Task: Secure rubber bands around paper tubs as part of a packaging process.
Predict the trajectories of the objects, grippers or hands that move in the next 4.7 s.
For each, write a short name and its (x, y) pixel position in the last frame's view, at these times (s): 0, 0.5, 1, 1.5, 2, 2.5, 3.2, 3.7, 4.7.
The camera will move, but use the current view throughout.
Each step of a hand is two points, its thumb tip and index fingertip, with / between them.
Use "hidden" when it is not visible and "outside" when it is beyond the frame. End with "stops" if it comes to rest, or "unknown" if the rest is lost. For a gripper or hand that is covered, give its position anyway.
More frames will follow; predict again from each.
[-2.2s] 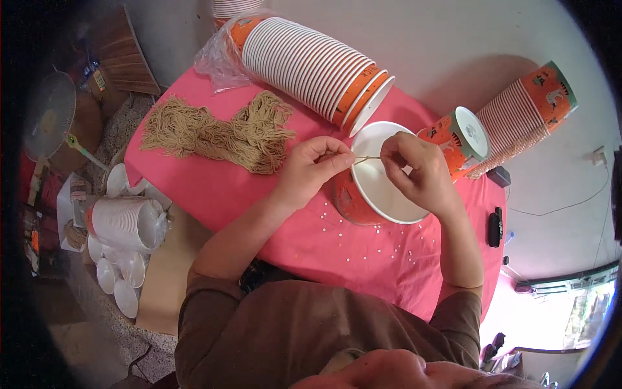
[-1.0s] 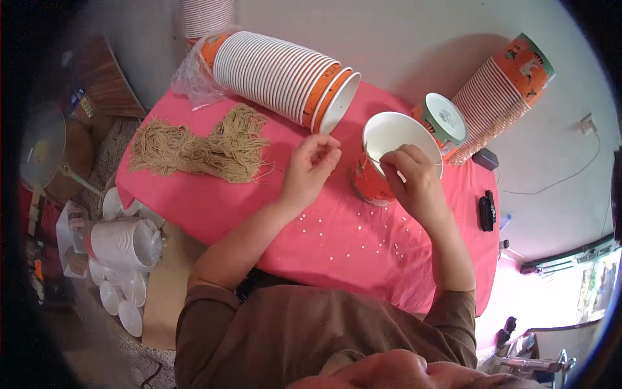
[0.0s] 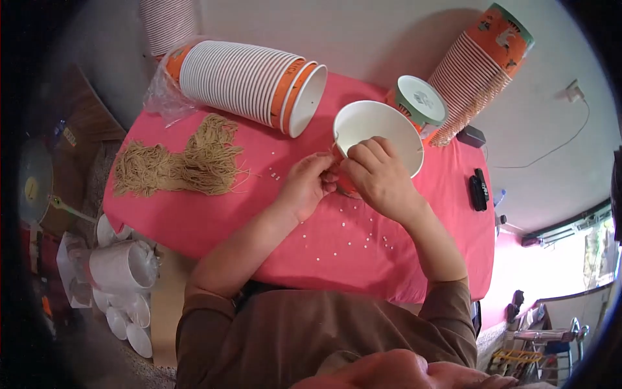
orange paper tub: (377, 144) (361, 133) (367, 133) (364, 133) (371, 134) (366, 133) (391, 172) (428, 95) (413, 114)
piece of tan twine: (336, 151) (355, 156) (344, 162) (348, 163) (342, 163) (349, 162) (383, 166) (406, 170) (406, 170)
left hand: (328, 156)/(332, 157) (309, 128)/(309, 133) (336, 152)/(339, 156) (337, 144)/(337, 150) (337, 142)/(338, 146) (328, 134)/(335, 120) (309, 145)/(314, 135) (296, 164)/(301, 160) (298, 170)/(302, 166)
right hand: (352, 180)/(349, 167) (391, 179)/(388, 168) (349, 182)/(350, 175) (358, 185)/(350, 175) (351, 190)/(344, 179) (364, 186)/(358, 177) (447, 173)/(450, 149) (472, 81)/(467, 91) (450, 110)/(449, 117)

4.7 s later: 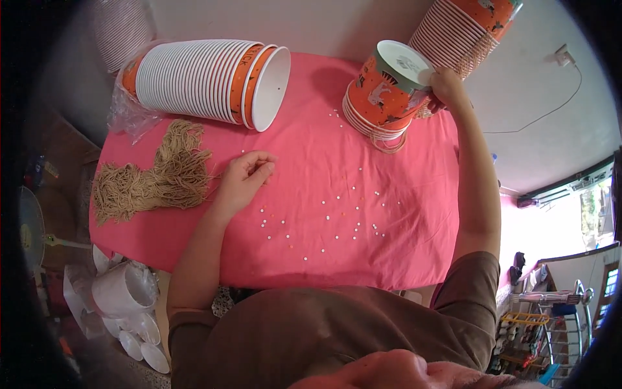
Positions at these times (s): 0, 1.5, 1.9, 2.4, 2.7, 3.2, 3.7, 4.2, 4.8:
orange paper tub: (267, 88) (275, 87) (309, 107) (309, 110) (308, 116) (288, 114) (294, 116) stops
left hand: (271, 166)/(275, 160) (245, 139)/(241, 99) (254, 152)/(246, 121) outside/(297, 385) outside (280, 286)/(270, 274) (276, 147)/(280, 136) (287, 154)/(280, 137) (234, 138)/(232, 123)
right hand: (432, 78)/(431, 86) (262, 127)/(263, 124) (330, 148)/(336, 146) (357, 146)/(360, 139) (359, 152)/(358, 142) (327, 136)/(307, 114) (314, 153)/(299, 143) (316, 153)/(304, 142) (303, 156)/(300, 140)

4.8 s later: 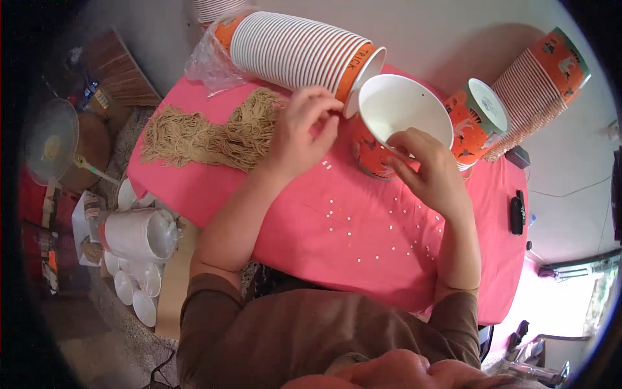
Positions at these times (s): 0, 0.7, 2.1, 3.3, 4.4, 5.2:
orange paper tub: (400, 124) (403, 123) (412, 135) stops
piece of tan twine: hidden hidden (384, 159) (382, 157) (397, 148) (390, 175)
left hand: (333, 121)/(337, 107) (305, 159)/(302, 156) (381, 159)/(375, 154) (348, 153)/(362, 149) (389, 148)/(396, 150) (377, 160)/(382, 161)
right hand: (396, 160)/(398, 144) (397, 155)/(399, 145) (396, 152)/(393, 148) (424, 168)/(422, 163) (422, 140)/(421, 129) (400, 159)/(405, 157)

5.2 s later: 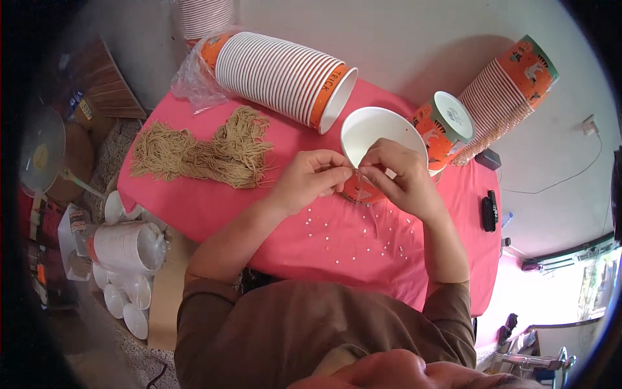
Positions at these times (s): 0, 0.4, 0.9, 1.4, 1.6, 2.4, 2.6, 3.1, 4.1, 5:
piece of tan twine: (360, 185) (354, 200) (350, 202) (349, 204) (350, 204) (349, 200) (348, 206) (345, 202) (335, 207) (336, 209)
left hand: (348, 172)/(353, 173) (352, 177)/(355, 174) (348, 171)/(345, 170) (339, 167)/(343, 169) (339, 168)/(344, 170) (344, 172)/(348, 170) (346, 174)/(347, 169) (331, 178)/(330, 173) (340, 182)/(342, 184) (356, 174)/(355, 176)
right hand: (368, 171)/(371, 169) (361, 172)/(366, 170) (354, 164)/(362, 177) (352, 180)/(356, 168) (356, 180)/(358, 171) (373, 182)/(374, 176) (373, 192)/(376, 185) (362, 213)/(359, 205) (339, 241)/(344, 239) (332, 247)/(335, 244)

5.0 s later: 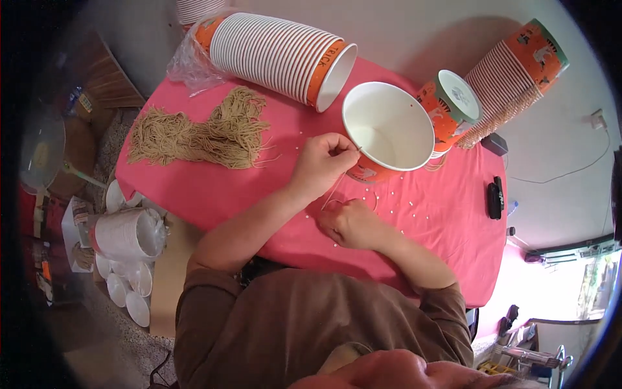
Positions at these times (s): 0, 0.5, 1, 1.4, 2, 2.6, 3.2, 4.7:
orange paper tub: (386, 131) (388, 129) (389, 127) (389, 125) (374, 127) (376, 123) (374, 125) (403, 133)
piece of tan twine: (334, 190) (335, 188) (343, 181) (397, 154) (394, 101) (390, 127) (401, 141) (382, 132)
left hand: (355, 153)/(353, 155) (357, 151)/(356, 153) (352, 142)/(350, 145) (352, 138)/(364, 124) (354, 108)/(364, 108) (367, 168)/(369, 180) (377, 177)/(380, 159) unknown
right hand: (330, 230)/(333, 227) (327, 226)/(332, 223) (339, 221)/(342, 216) (432, 178)/(431, 177) (441, 125)/(425, 114) (431, 108)/(429, 90) (418, 134)/(418, 132) (395, 183)/(403, 179)

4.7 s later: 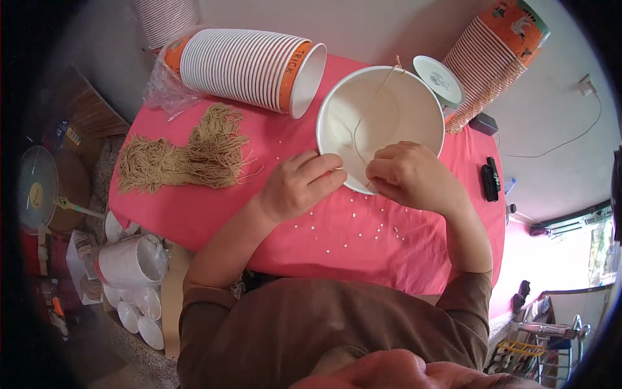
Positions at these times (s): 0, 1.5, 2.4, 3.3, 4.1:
orange paper tub: (380, 129) (364, 130) stops
piece of tan twine: (358, 131) (346, 142) (354, 143) (347, 156) (335, 154)
right hand: (378, 183)/(386, 177) (369, 146)/(365, 141) (377, 142)/(378, 135) (350, 146)/(355, 154) (346, 157)/(342, 147)

